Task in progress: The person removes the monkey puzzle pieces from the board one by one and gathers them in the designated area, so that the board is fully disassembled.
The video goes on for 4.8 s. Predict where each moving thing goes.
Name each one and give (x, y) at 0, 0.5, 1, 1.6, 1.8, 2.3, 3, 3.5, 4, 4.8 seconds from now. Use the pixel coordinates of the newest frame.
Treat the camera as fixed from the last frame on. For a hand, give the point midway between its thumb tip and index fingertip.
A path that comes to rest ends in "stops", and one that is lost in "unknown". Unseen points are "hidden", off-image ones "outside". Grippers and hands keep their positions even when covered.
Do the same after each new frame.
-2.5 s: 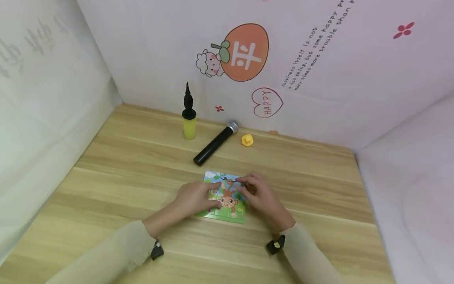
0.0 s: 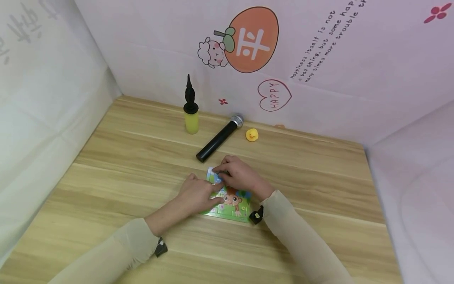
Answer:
sky and leaves corner puzzle piece: (216, 177) (216, 176) (219, 177) (270, 180) (269, 179) (269, 178) hidden hidden hidden hidden
left hand: (229, 194) (230, 194) (231, 193) (229, 194) (229, 193) (229, 193) (237, 199) (242, 199) stops
right hand: (220, 174) (222, 174) (223, 173) (273, 172) (272, 172) (272, 172) (255, 169) (244, 174) (231, 176) (231, 178)

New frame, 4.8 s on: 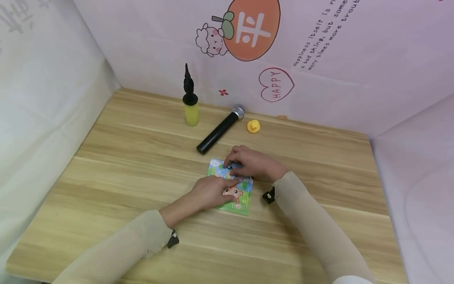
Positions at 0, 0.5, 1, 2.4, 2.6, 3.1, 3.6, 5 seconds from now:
blue puzzle piece with monkey tail: (231, 170) (230, 169) (230, 169) (251, 159) (278, 158) (287, 171) stops
left hand: (244, 190) (245, 189) (245, 189) (243, 190) (243, 190) (245, 189) (245, 190) (229, 193)
right hand: (232, 171) (232, 169) (231, 168) (259, 152) (287, 153) (298, 167) (301, 170) (246, 178)

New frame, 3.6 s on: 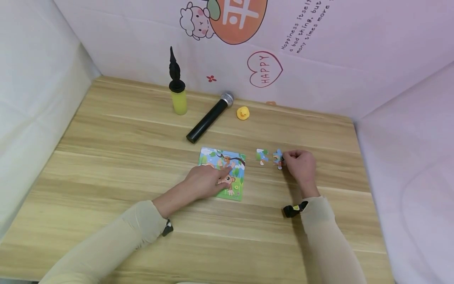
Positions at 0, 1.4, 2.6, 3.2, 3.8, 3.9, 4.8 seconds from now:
corner puzzle piece with dark branch: (238, 161) (238, 161) (236, 160) (254, 157) (295, 159) stops
left hand: (236, 178) (220, 182) (230, 181) stops
right hand: (290, 156) (237, 166) (235, 164) (255, 158) (305, 155) stops

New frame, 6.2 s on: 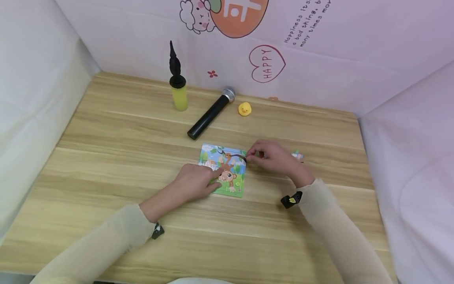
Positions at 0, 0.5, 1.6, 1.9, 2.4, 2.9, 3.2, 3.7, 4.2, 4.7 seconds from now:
green puzzle piece with flower: hidden (208, 164) (210, 164) (209, 164) (212, 162) (258, 156) (265, 170) (264, 171) stops
right hand: (251, 159) (220, 162) (210, 162) (210, 162) (221, 159) (269, 152) (277, 167) (278, 171) (278, 169) (273, 163)

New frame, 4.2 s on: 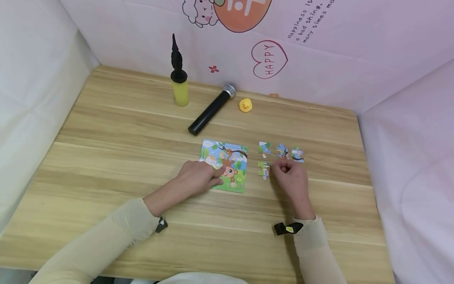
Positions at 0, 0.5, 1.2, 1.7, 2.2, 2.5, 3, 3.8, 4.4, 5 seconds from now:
monkey face center puzzle piece: (226, 166) (226, 166) (226, 166) (226, 166) (226, 166) (226, 166) (227, 165) (251, 158) (281, 172) (282, 171)
right hand: (279, 166) (274, 160) (241, 163) (225, 160) (223, 160) (224, 160) (225, 159) (264, 155) (295, 169) (294, 166)

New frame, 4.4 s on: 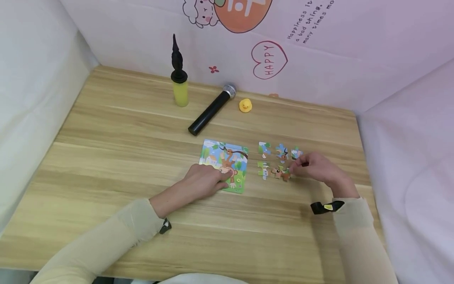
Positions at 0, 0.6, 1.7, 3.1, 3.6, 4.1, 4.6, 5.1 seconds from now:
puzzle piece with monkey eye and ear: (239, 167) (239, 167) (239, 167) (239, 167) (239, 167) (237, 166) (237, 166) (273, 164)
right hand: (295, 169) (293, 166) (278, 166) (236, 165) (237, 164) (236, 165) (239, 163) (280, 158)

